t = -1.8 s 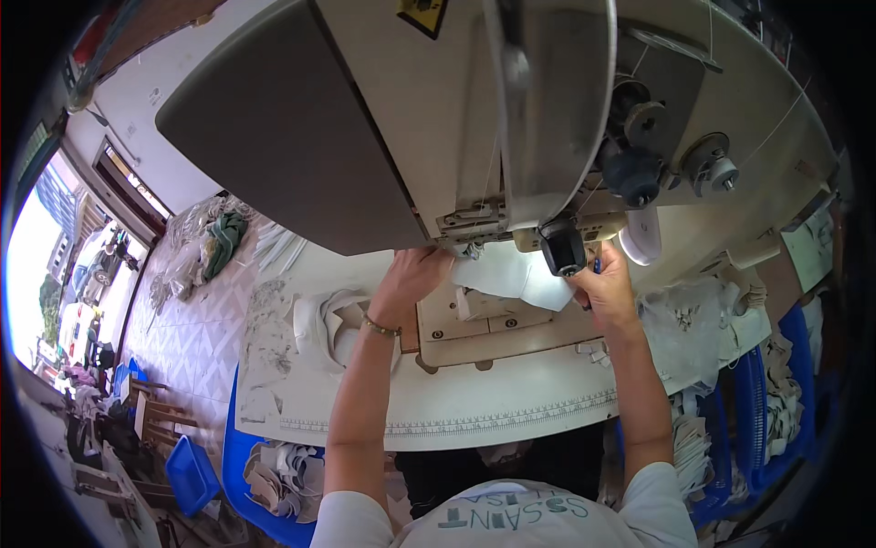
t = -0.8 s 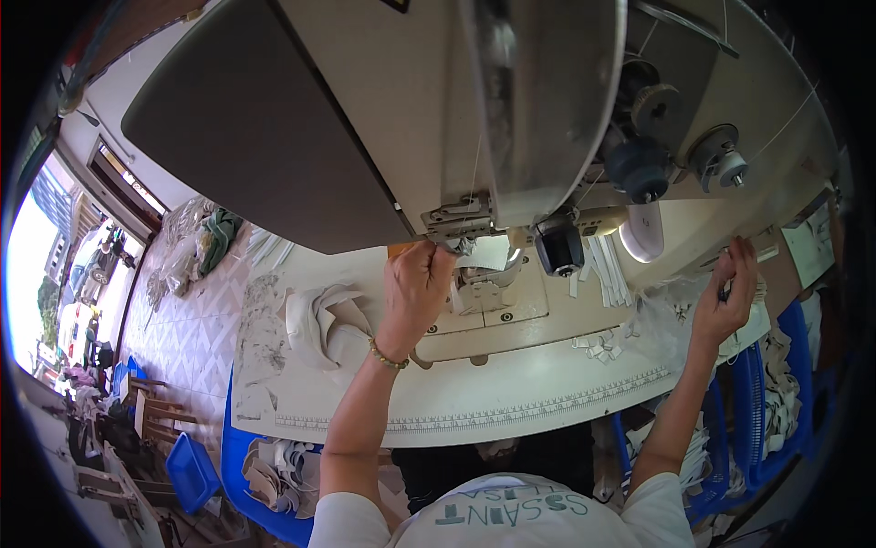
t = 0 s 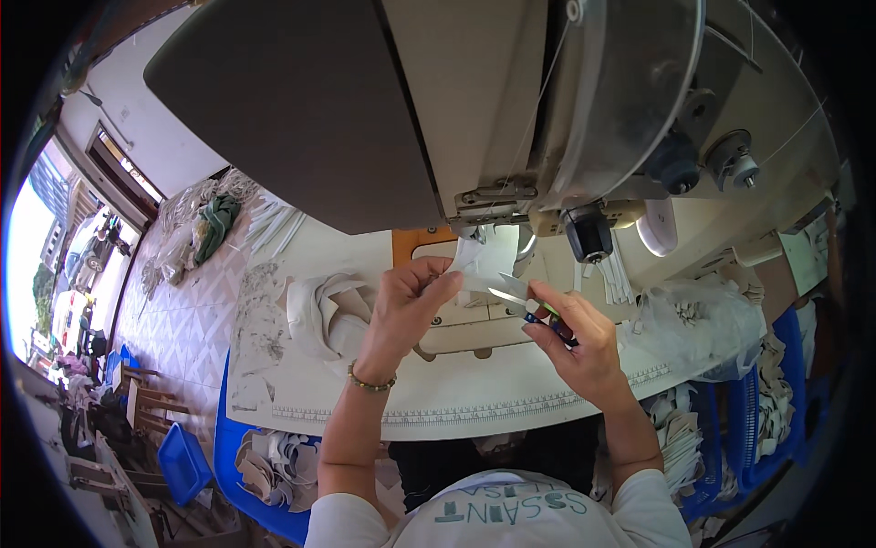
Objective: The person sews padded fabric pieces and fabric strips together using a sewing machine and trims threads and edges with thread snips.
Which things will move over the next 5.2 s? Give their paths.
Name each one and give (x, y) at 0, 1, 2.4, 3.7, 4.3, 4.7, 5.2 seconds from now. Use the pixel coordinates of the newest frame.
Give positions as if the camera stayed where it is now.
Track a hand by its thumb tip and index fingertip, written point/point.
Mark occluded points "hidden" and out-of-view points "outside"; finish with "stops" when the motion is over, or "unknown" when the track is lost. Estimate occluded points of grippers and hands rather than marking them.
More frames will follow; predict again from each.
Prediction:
thread snips: (534, 310) (526, 313) (491, 334) (512, 356) (578, 340) (575, 330) (529, 331)
white padded fabric piece: (485, 260) (423, 261) (383, 194) hidden hidden hidden hidden
white padded fabric piece: (346, 336) (346, 336) (346, 336) (459, 373) (477, 358) (490, 363) (486, 360)
small white fabric tab: hidden hidden hidden hidden hidden (537, 337) (472, 344)
left hand: (458, 275)/(461, 274) (399, 281)/(405, 279) (370, 234)/(371, 227) (415, 364)/(442, 324) (463, 340)/(448, 310) (479, 364)/(475, 340) (459, 343)/(465, 338)
right hand: (530, 330)/(538, 289) (511, 328)/(525, 300) (486, 347)/(494, 325) (491, 366)/(481, 353) (583, 352)/(586, 335) (547, 341)/(547, 333) (497, 352)/(501, 327)

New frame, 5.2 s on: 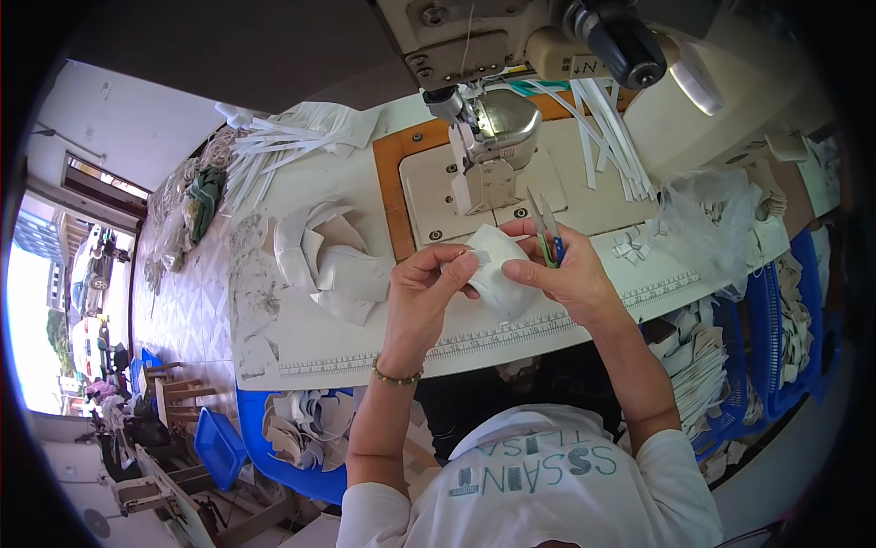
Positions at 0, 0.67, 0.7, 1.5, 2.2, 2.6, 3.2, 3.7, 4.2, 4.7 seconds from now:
thread snips: (546, 233) (544, 251) (544, 251) (536, 256) (539, 198) (537, 182) (530, 194) (522, 185) (544, 178) (528, 151)
white padded fabric piece: (500, 271) (502, 268) (502, 268) (495, 272) (488, 169) (498, 163) (495, 163) (488, 160) (496, 149) (481, 151)
small white fabric tab: (480, 256) (487, 267) (487, 267) (483, 278) hidden hidden hidden hidden hidden hidden
left hand: (464, 256)/(471, 249) (477, 270)/(469, 271) (477, 270)/(470, 271) (472, 278)/(469, 258) (449, 146)/(455, 145) (456, 136)/(457, 138) (454, 137)/(454, 142) (440, 137)/(446, 140) (470, 160)/(456, 157) (456, 179)/(469, 152)
right hand: (512, 262)/(512, 233) (503, 279)/(508, 243) (503, 279)/(508, 243) (497, 278)/(502, 252) (529, 202)/(541, 150) (520, 203)/(537, 152) (518, 207)/(526, 138) (520, 203)/(535, 147) (552, 167)/(552, 126) (557, 139)/(545, 126)

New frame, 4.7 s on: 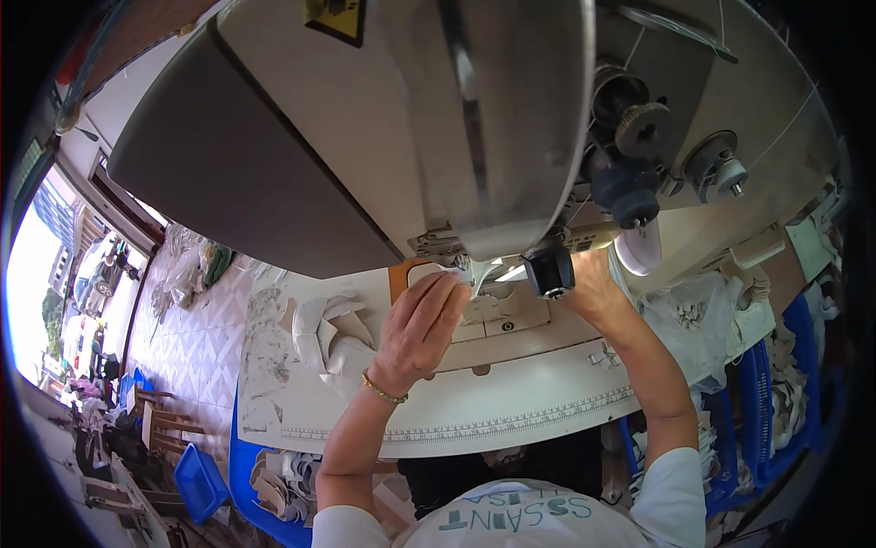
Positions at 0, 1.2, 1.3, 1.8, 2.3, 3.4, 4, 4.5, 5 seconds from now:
thread snips: (517, 274) (504, 325) (504, 328) (498, 317) (499, 317) (500, 318) (558, 314) (550, 317) (561, 304)
white padded fabric piece: (476, 275) (445, 272) (444, 274) (450, 275) (459, 287) (462, 298) (487, 291) (487, 289) (495, 295)
left hand: (452, 301)/(463, 284) (453, 279)/(454, 277) (453, 280)/(454, 278) (415, 251)/(410, 257) (447, 263)/(445, 260) (461, 270)/(453, 264) (486, 316)/(466, 284) (478, 306)/(460, 276) (472, 301)/(454, 272)
right hand: (543, 264)/(533, 252) (528, 309)/(495, 274) (527, 311)/(494, 275) (522, 303)/(489, 264) (525, 299)/(491, 267) (509, 301)/(507, 286) (531, 324)/(519, 289) (524, 324)/(512, 286) (521, 304)/(527, 277)

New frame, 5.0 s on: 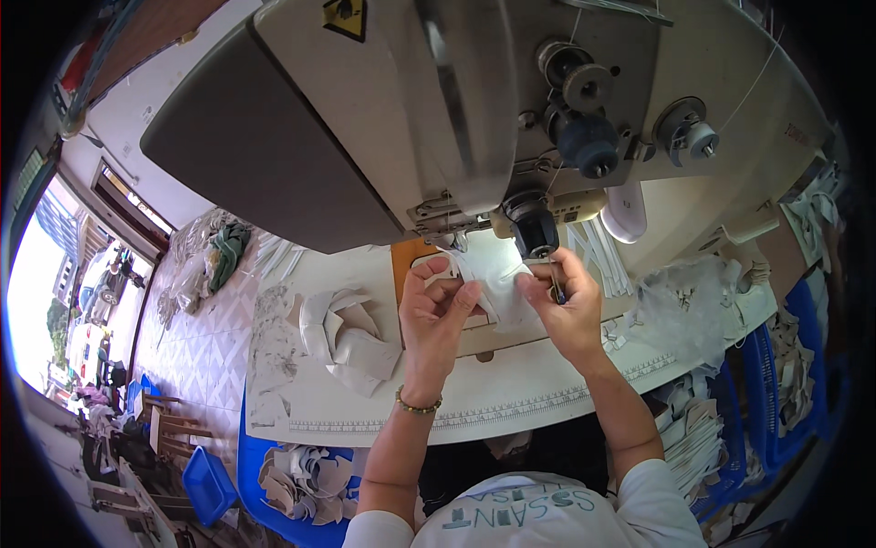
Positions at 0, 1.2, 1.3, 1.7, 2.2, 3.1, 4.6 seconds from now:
thread snips: (557, 285) (485, 349) (477, 352) (517, 346) (566, 248) (594, 236) (469, 338)
white padded fabric piece: (493, 277) (416, 370) (420, 370) (426, 358) (445, 344) (446, 340) (424, 346)
white fabric strip: hidden hidden hidden hidden hidden (569, 243) (419, 377)
left hand: (471, 283)/(454, 258) (390, 343)/(443, 347) (392, 344)/(446, 348) (429, 361)/(405, 327) (427, 344)/(420, 328) (544, 307)/(554, 276) (407, 385)/(418, 382)
right hand: (519, 286)/(524, 260) (484, 363)/(487, 342) (482, 364)/(485, 344) (514, 353)/(524, 328) (575, 259)/(580, 254) (571, 243)/(574, 234) (449, 363)/(454, 357)

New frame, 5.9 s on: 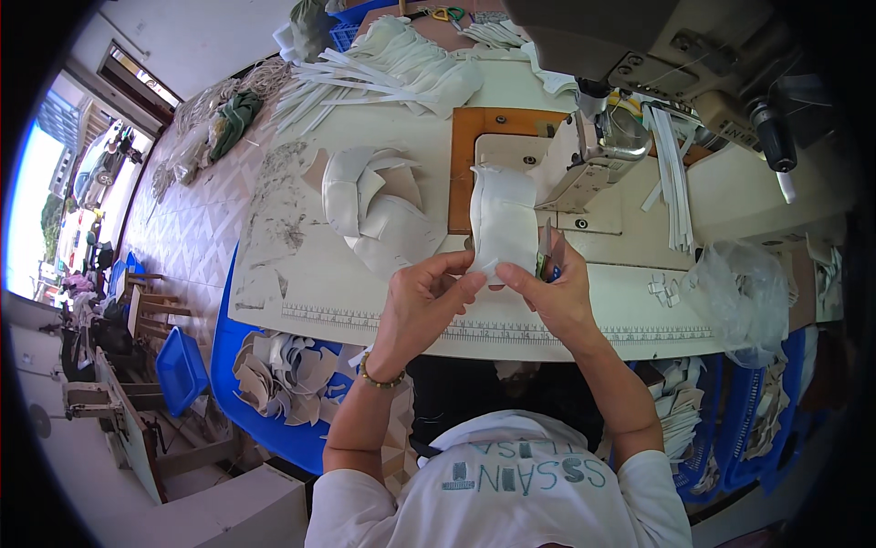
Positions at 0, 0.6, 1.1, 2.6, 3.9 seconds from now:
thread snips: (549, 258) (621, 216) (614, 221) (628, 218) (612, 177)
white padded fabric piece: (504, 223) (572, 146) (616, 140) stops
white fabric strip: (479, 273) (533, 179) (479, 216) (557, 219) (594, 235)
left hand: (479, 276)/(475, 270) (521, 181)/(525, 163) (571, 141)/(567, 132) (573, 153)/(569, 158) (567, 173)/(586, 150)
right hand: (501, 266)/(511, 241) (589, 221)/(592, 169) (621, 213)/(628, 150) (631, 214)/(630, 153) (628, 182)/(624, 151)

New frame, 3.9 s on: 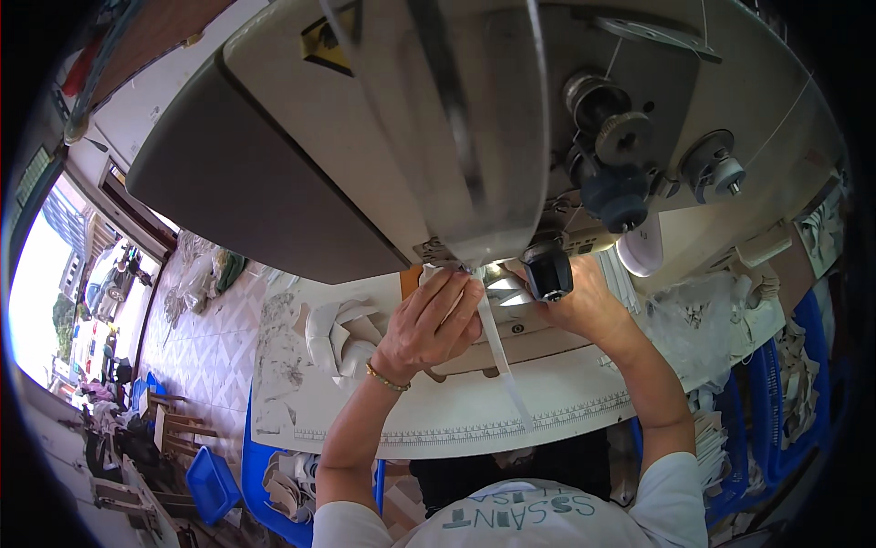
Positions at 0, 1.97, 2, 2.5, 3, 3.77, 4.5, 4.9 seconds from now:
thread snips: (512, 292) (606, 374) (603, 374) (557, 359) (508, 308) (592, 308) (598, 295) (592, 285)
white padded fabric piece: (479, 275) (454, 302) (454, 303) (458, 313) (465, 325) (518, 324) (520, 308) (518, 302)
left hand: (468, 305)/(473, 285) (435, 260)/(437, 261) (436, 262)/(438, 267) (429, 270)/(424, 278) (451, 280)/(446, 278) (473, 326)/(482, 309) (472, 320)/(483, 299) (462, 307)/(475, 284)
right hand: (531, 288)/(514, 267) (594, 351)/(586, 340) (590, 352)/(582, 341) (561, 366)/(558, 334) (514, 323)/(520, 295) (552, 320)/(550, 307) (561, 303)/(562, 294) (555, 291)/(554, 286)

